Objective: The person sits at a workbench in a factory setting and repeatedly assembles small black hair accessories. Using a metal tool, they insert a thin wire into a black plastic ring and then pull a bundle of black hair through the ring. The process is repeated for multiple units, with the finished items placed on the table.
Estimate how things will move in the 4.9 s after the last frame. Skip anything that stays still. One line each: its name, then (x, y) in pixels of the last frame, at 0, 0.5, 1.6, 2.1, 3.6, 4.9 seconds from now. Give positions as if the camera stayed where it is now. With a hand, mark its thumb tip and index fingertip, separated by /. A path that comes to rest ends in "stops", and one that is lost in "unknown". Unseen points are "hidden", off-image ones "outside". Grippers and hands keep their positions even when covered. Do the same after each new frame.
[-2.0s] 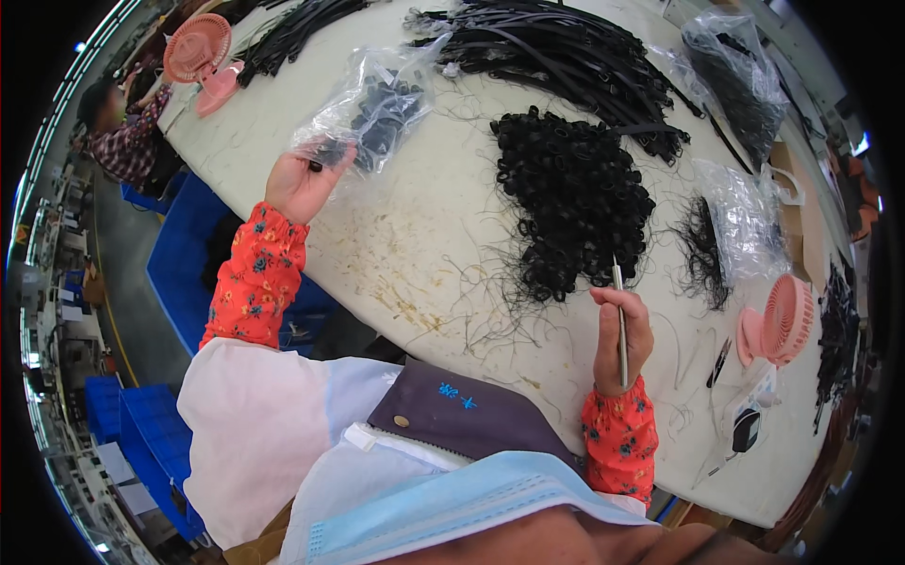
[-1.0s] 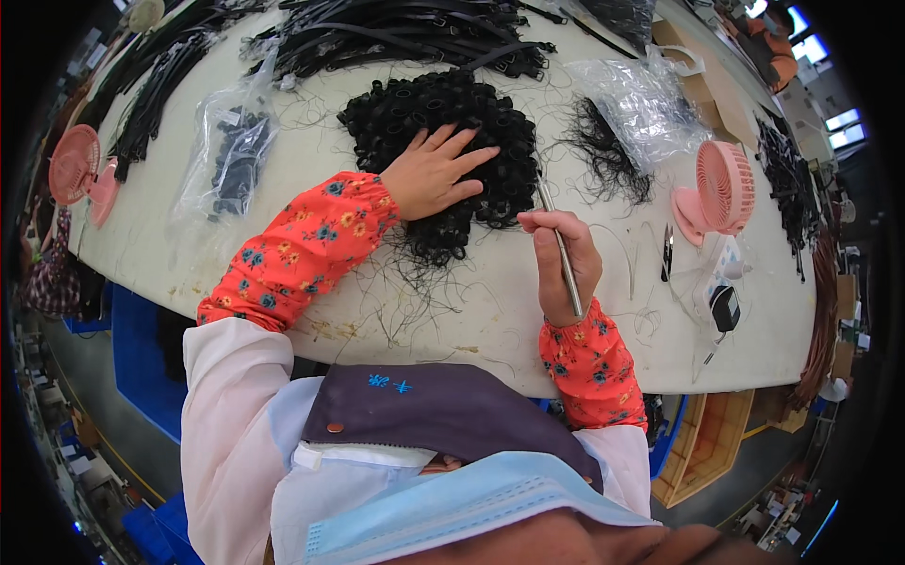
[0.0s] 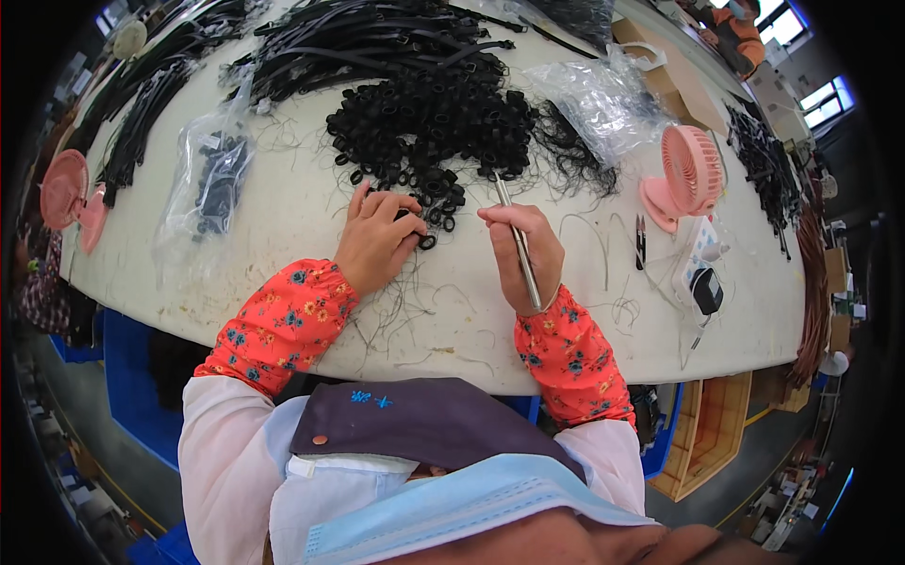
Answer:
silver pen-shaped metal tool: (519, 243) (515, 248) (492, 257) (490, 260) (476, 268) (474, 266)
small black ring: hidden (428, 261) (447, 252) (448, 254) (426, 255) (428, 259)
left hand: (409, 236)/(418, 230) (413, 260)/(417, 252) (421, 245)/(423, 242) (438, 261)/(450, 237) (423, 242)/(426, 244) (423, 247)/(426, 245)
right hand: (495, 225)/(496, 213) (486, 238)/(481, 225) (458, 252)/(460, 237) (460, 254)/(459, 239) (451, 258)/(450, 238) (447, 260)/(448, 240)

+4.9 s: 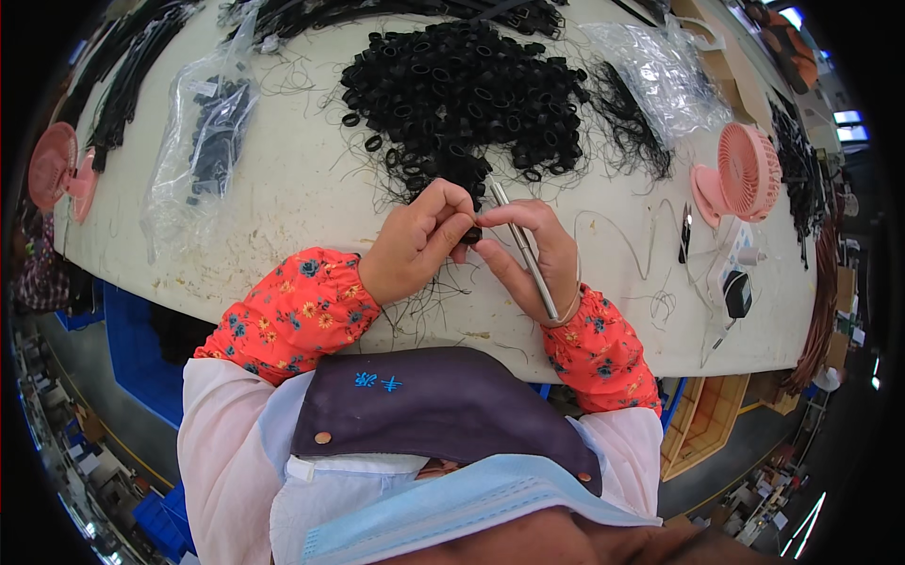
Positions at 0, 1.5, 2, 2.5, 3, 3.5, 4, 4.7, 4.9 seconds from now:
silver pen-shaped metal tool: (526, 250) (529, 257) (575, 233) (565, 234) (567, 233) (545, 239) (550, 233) (570, 242) (563, 241)
small black ring: (471, 234) (482, 234) (470, 235) (471, 240) (472, 242) (489, 223) (492, 219) (469, 204) (469, 203)
left hand: (464, 218)/(467, 216) (471, 225)/(478, 223) (459, 218)/(463, 215) (463, 223)/(465, 222) (464, 225)/(467, 222) (465, 230)/(472, 225) (467, 228)/(471, 205) (457, 198)/(457, 199) (459, 200)/(459, 201)
right hand: (494, 238)/(498, 216) (493, 242)/(501, 220) (545, 226)/(519, 216) (539, 227)/(508, 228) (538, 224)/(511, 225) (500, 235)/(512, 203) (508, 229)/(518, 200) (542, 231)/(518, 217) (534, 233)/(509, 219)

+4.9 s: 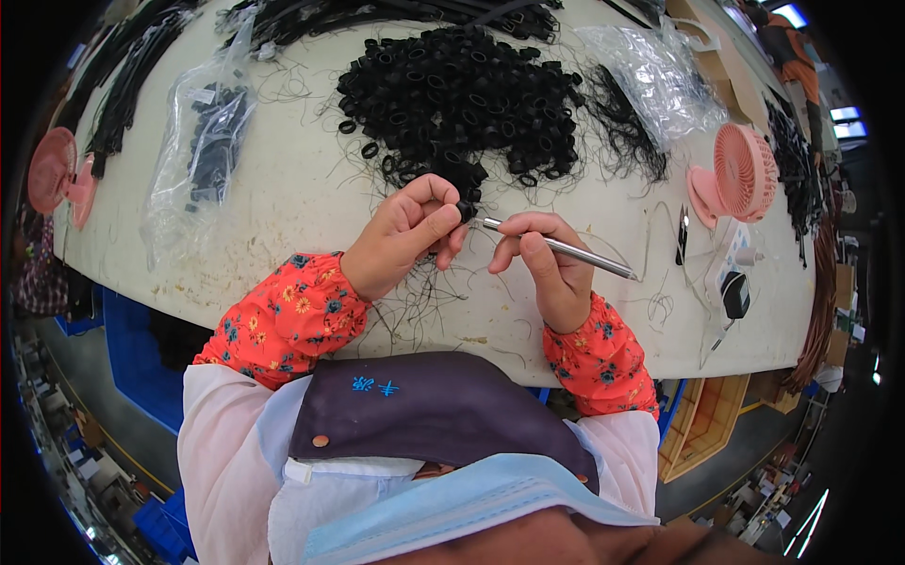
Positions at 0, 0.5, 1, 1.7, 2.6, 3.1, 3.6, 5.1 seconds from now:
silver pen-shaped metal tool: (559, 247) (558, 249) (522, 246) (530, 259) (581, 244) (547, 245) (518, 246) (539, 260)
small black ring: (465, 210) (465, 212) (480, 238) (482, 242) (451, 200) hidden hidden hidden
left hand: (455, 207)/(455, 208) (455, 209)/(458, 210) (464, 246)/(469, 234) (471, 243)/(472, 246) (442, 202)/(441, 199) (440, 241)/(438, 222) (460, 244)/(461, 235) (472, 248)/(478, 239)
right hand: (530, 239)/(505, 226) (527, 239)/(503, 228) (486, 249)/(491, 214) (491, 254)/(502, 224) (556, 230)/(530, 219) unknown

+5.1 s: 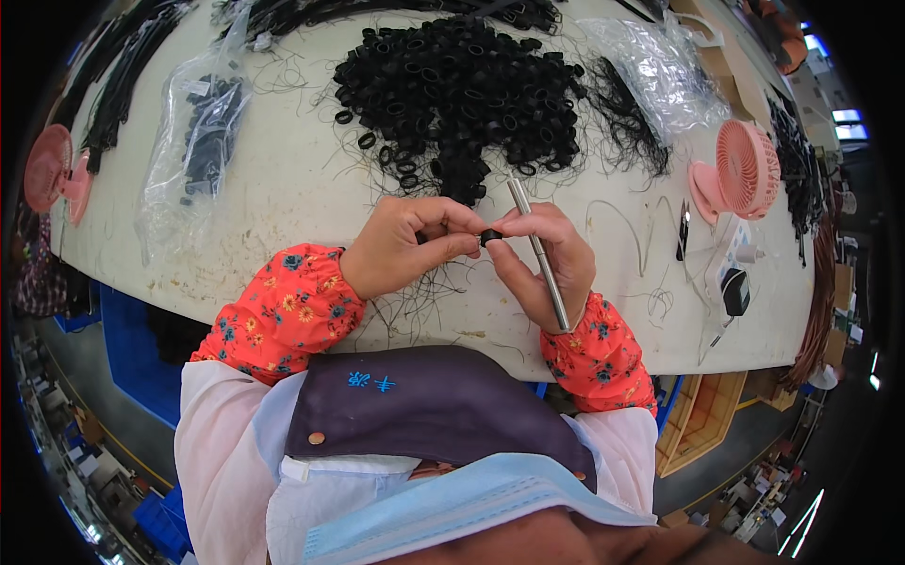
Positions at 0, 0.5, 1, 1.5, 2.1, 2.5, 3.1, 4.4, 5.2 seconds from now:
silver pen-shaped metal tool: (539, 253) (525, 258) (573, 235) (564, 236) (525, 251) (519, 258) (564, 242) (536, 241) (570, 237)
small black ring: (489, 236) (477, 235) (466, 237) (466, 239) (484, 231) (478, 239) (463, 237) (484, 227) (469, 210)
left hand: (470, 240)/(477, 230) (463, 227)/(468, 224) (457, 217)/(458, 211) (454, 220)/(458, 215) (465, 225)/(472, 213) (466, 227)/(470, 225) (458, 213)/(457, 214) (470, 237)/(472, 232) (459, 213)/(456, 210)
right hand: (496, 244)/(511, 223) (488, 246)/(500, 228) (554, 228)/(522, 223) (539, 230)/(509, 227) (491, 241)/(501, 218) (488, 245)/(493, 228) (536, 235)/(511, 229) (495, 238)/(512, 203) (546, 226)/(523, 216)

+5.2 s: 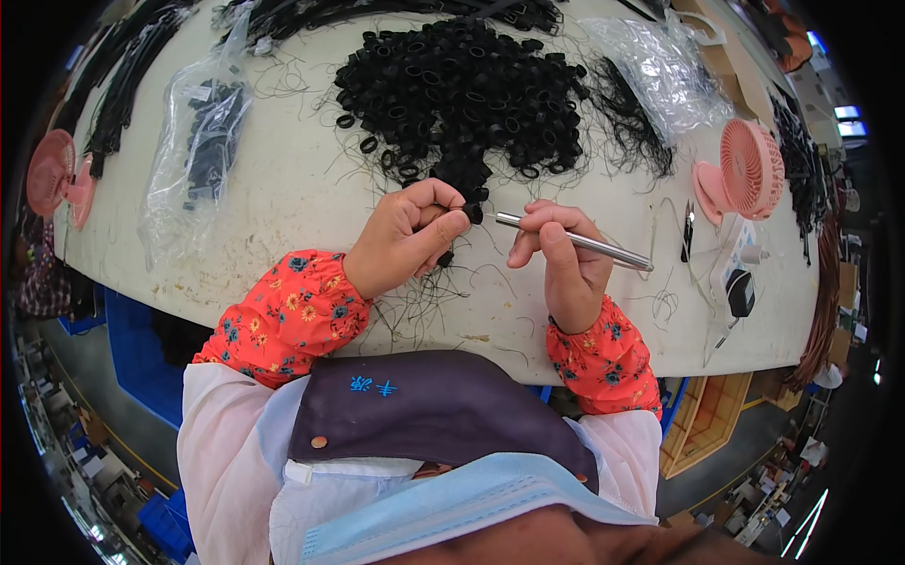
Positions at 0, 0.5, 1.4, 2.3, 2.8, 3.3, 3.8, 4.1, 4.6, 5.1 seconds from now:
silver pen-shaped metal tool: (574, 240) (576, 241) (530, 247) (575, 239) (592, 232) (593, 235) (525, 262) (526, 250) (537, 244) (535, 245)
small black ring: (472, 213) (471, 214) (483, 236) (472, 217) (388, 207) hidden hidden hidden hidden hidden
small black ring: hidden hidden hidden hidden hidden (468, 229) (474, 264) (480, 248) (494, 231) (484, 234)
left hand: (463, 217)/(460, 214) (463, 221)/(460, 214) (473, 236)/(480, 240) (463, 225)/(460, 224) (416, 166)/(418, 164) (463, 242)/(464, 227) (475, 283)/(446, 284) (475, 250)/(463, 261) (448, 201)/(465, 180) (466, 233)/(475, 226)
right hand: (550, 229)/(526, 219) (546, 230)/(528, 220) (491, 252)/(500, 217) (553, 230)/(526, 227) (583, 216)/(547, 213) (578, 223)/(548, 214) (490, 266)/(487, 243) (486, 259)/(490, 233) (501, 238)/(505, 213) (495, 242)/(502, 214)

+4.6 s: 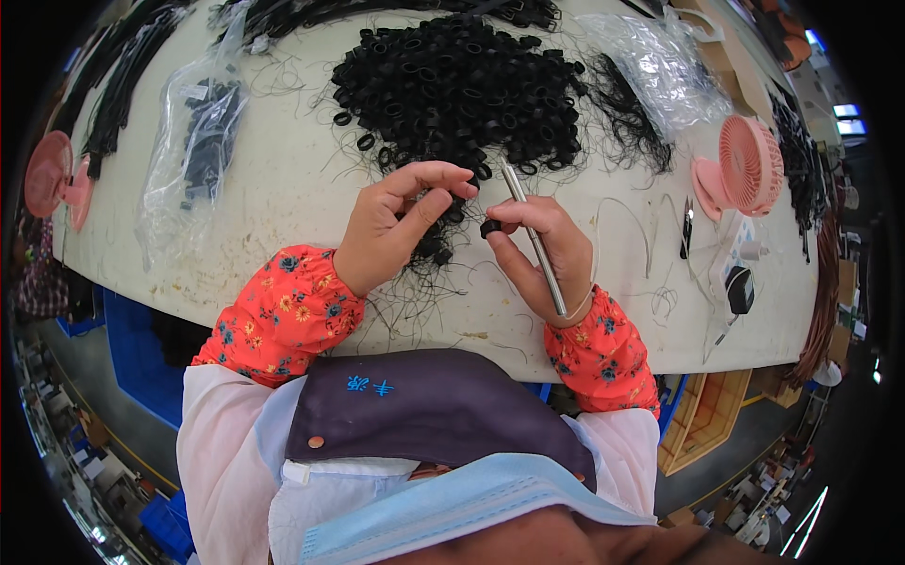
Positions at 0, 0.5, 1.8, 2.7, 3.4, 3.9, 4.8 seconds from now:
silver pen-shaped metal tool: (534, 240) (532, 241) (535, 249) (560, 239) (521, 260) (519, 265) (560, 239)
small black ring: (491, 227) (482, 231) (464, 232) (462, 233) (477, 232) (474, 237) (462, 237)
left hand: (444, 198)/(462, 176) (463, 229)/(472, 223) (461, 217)/(461, 216) (457, 216)/(457, 214) (464, 222)/(472, 208) (465, 226)/(465, 223) (460, 219)/(459, 217)
right hand: (499, 235)/(502, 209) (492, 239)/(499, 210) (499, 233)/(499, 207) (525, 233)/(495, 224) (490, 240)/(493, 219) (485, 245)/(489, 225) (519, 235)/(498, 230)

